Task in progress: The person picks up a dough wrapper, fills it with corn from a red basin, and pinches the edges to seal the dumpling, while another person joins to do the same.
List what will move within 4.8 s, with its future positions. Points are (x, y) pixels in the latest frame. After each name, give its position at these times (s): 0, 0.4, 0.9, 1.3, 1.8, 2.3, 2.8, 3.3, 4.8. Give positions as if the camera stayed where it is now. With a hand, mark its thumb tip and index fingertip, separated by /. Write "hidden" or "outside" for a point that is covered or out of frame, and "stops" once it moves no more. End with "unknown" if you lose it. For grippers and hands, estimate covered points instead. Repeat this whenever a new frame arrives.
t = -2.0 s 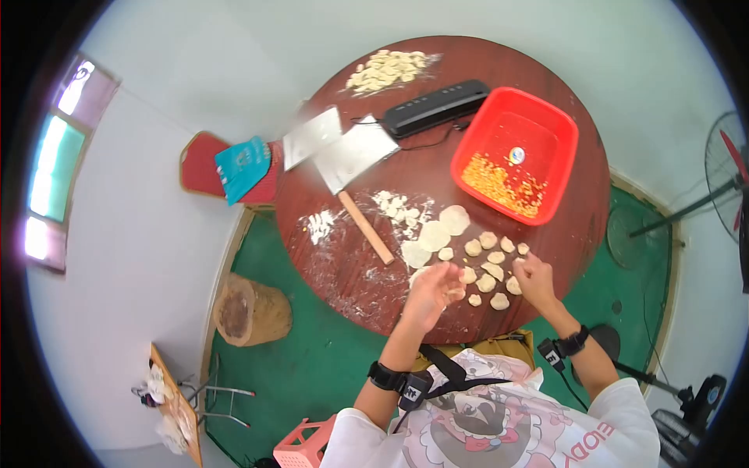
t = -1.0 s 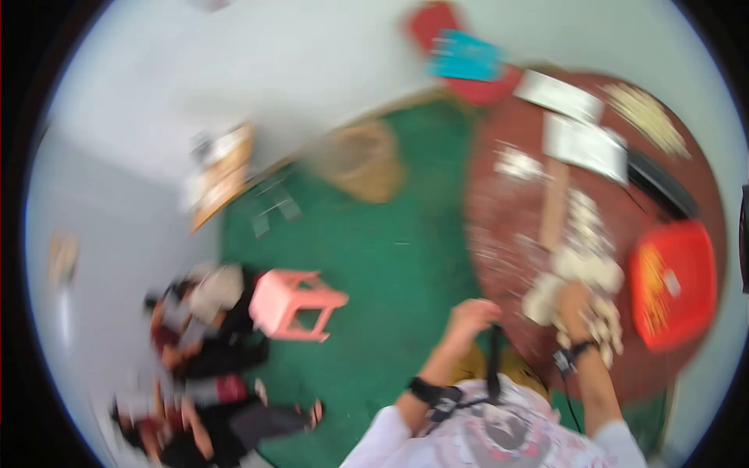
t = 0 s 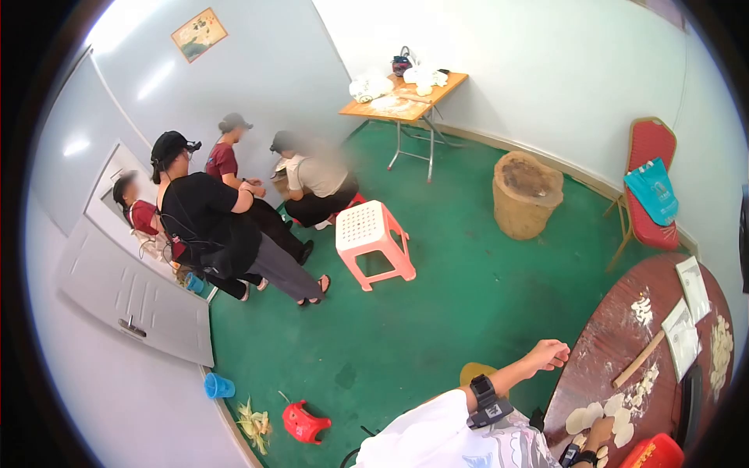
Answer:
round dough wrapper: (592, 414) (592, 414) (597, 436) (583, 458) (595, 446) (604, 448) (608, 454) (607, 456) outside
left hand: (565, 345)/(566, 352) (569, 349)/(572, 355) (635, 429)/(625, 452) (612, 466)/outside (623, 449)/(621, 452) (633, 450)/(632, 452) (635, 456)/(634, 459) (633, 456)/(632, 460) outside
right hand: (597, 423)/(598, 424) (596, 420)/(597, 421) (603, 459)/(611, 456) outside outside outside outside outside outside

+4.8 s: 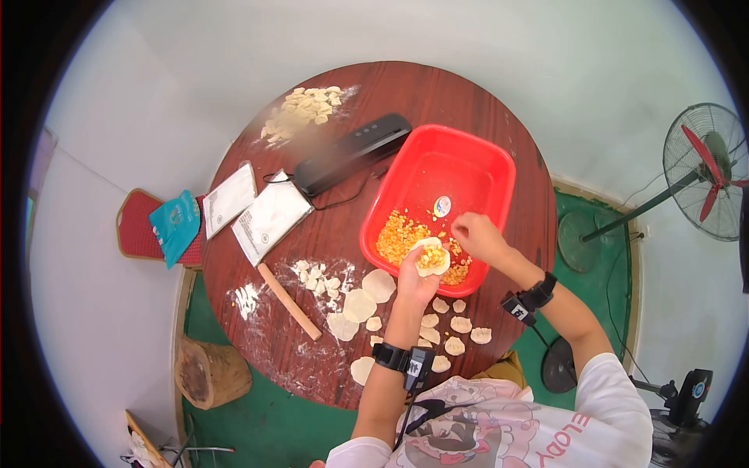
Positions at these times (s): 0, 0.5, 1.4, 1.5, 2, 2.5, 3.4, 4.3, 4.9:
round dough wrapper: (431, 257) (426, 258) (424, 257) (424, 257) (424, 258) (419, 259) (412, 286) (432, 345) (451, 359)
handful of corn kernels: (432, 257) (431, 257) (426, 255) (426, 255) (424, 256) (419, 257) (412, 284) (427, 355) (436, 365)
left hand: (420, 246)/(432, 238) (419, 249)/(428, 241) (417, 247)/(425, 240) (416, 248)/(424, 241) (415, 248)/(423, 241) (412, 250)/(421, 240) (403, 276)/(414, 262) (433, 335)/(442, 318) (444, 344)/(460, 337)
right hand: (457, 232)/(455, 231) (448, 260)/(442, 248) (449, 257)/(440, 241) (454, 252)/(447, 235) (464, 250)/(458, 238) (461, 244)/(455, 233) (458, 290)/(449, 264) (454, 345)/(453, 337) (473, 352)/(475, 345)

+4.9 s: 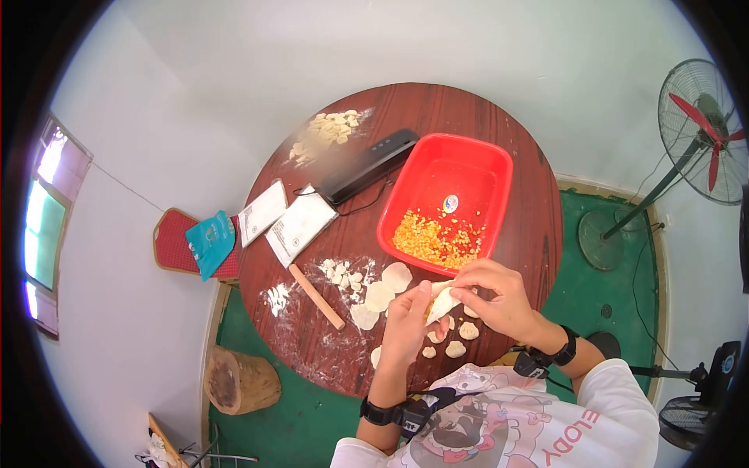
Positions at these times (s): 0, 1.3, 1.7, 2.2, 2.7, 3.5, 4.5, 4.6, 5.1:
round dough wrapper: (440, 302) (417, 302) (431, 307) (434, 322) (436, 330) (443, 347) (449, 350) (448, 352) (448, 343)
handful of corn kernels: (428, 310) (425, 292) (441, 294) (443, 313) (440, 321) hidden hidden hidden hidden
left hand: (433, 288)/(449, 286) (405, 303)/(415, 291) (421, 309)/(430, 294) (422, 323)/(428, 306) (427, 332)/(429, 313) (436, 349)/(437, 335) (439, 354)/(438, 341) (443, 356)/(442, 343) (442, 347)/(441, 332)
right hand: (458, 292)/(458, 285) (447, 261)/(441, 246) (449, 314)/(448, 289) (453, 325)/(449, 309) (455, 333)/(451, 319) (464, 346)/(454, 341) (460, 352)/(454, 341) (458, 354)/(451, 342) (464, 338)/(462, 331)

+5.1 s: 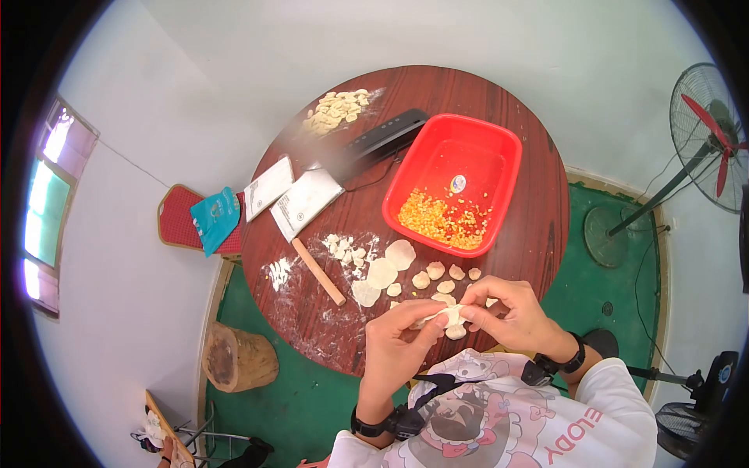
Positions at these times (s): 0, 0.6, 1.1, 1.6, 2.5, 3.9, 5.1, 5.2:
left hand: (444, 318)/(443, 303) (447, 318)/(448, 304) (444, 321)/(444, 309) (441, 325)/(443, 313) (449, 331)/(450, 313) (451, 328)/(451, 311) (448, 332)/(433, 294) (454, 334)/(434, 295)
right hand: (466, 311)/(465, 303) (462, 317)/(459, 305) (459, 322)/(454, 308) (461, 323)/(459, 313) (465, 333)/(459, 322) (466, 330)/(458, 310) (471, 321)/(464, 297) (469, 324)/(463, 308)

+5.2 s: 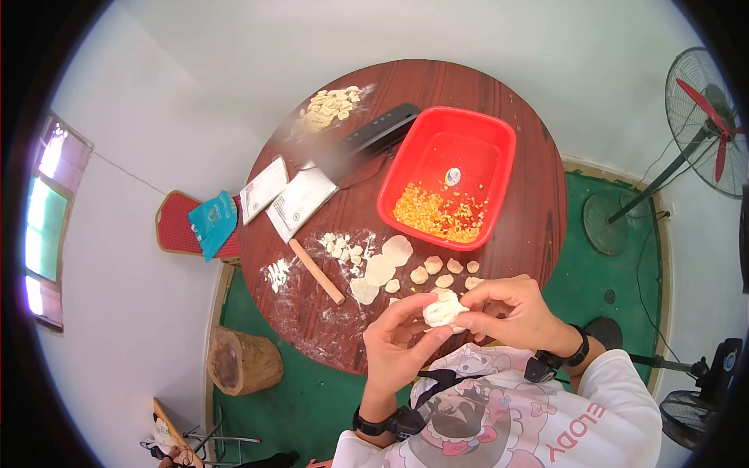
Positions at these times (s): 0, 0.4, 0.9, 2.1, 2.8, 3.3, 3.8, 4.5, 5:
round dough wrapper: (445, 311) (442, 314) (446, 321) (436, 360) (431, 423) (482, 379) (516, 330) (510, 329) (510, 323)
left hand: (448, 332)/(427, 292) (435, 329)/(427, 294) (441, 333)/(434, 304) (427, 378)/(424, 343) (437, 439)/(416, 404) (474, 389)/(472, 359) (520, 341)/(511, 314) (515, 340)/(492, 308) (516, 331)/(499, 298)
right hand: (463, 320)/(458, 305) (460, 323)/(456, 315) (455, 319)/(450, 310) (453, 354)/(453, 332) (449, 428)/(442, 414) (498, 379)/(491, 368) (527, 323)/(521, 314) (514, 347)/(505, 321) (517, 342)/(503, 312)

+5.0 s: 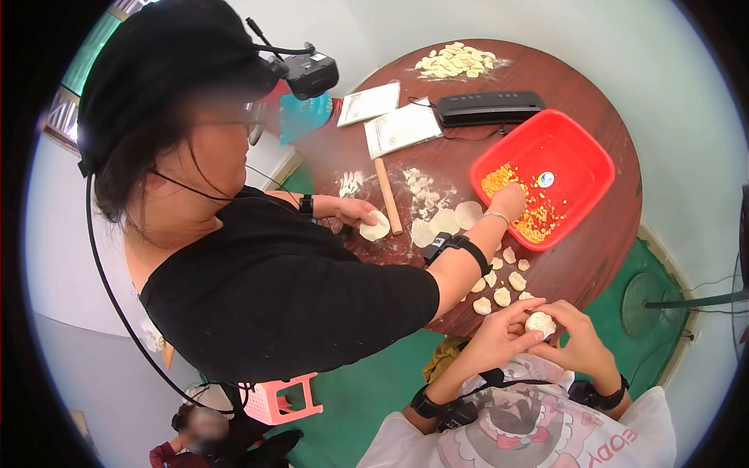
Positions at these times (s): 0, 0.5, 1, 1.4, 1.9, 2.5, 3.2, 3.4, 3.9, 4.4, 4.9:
round dough wrapper: (540, 325) (553, 335) (572, 331) (575, 318) (577, 300) (579, 287) (567, 291) (565, 287) (558, 283) (561, 286) (568, 285)
left hand: (541, 334)/(542, 300) (555, 338)/(561, 325) (575, 331)/(578, 322) (574, 317)/(580, 308) (577, 296)/(579, 288) (580, 283)/(584, 276) (568, 274)/(573, 285) (565, 269)/(571, 281) (557, 264)/(565, 276) (563, 270)/(572, 276) (568, 271)/(577, 278)
right hand: (537, 344)/(541, 312) (562, 336)/(563, 331) (581, 333)/(582, 328) (584, 319)/(587, 311) (583, 299)/(584, 291) (585, 285)/(587, 281) (575, 284)/(577, 283) (573, 281)/(575, 279) (567, 275)/(569, 277) (570, 280)/(572, 279) (578, 276)/(579, 276)

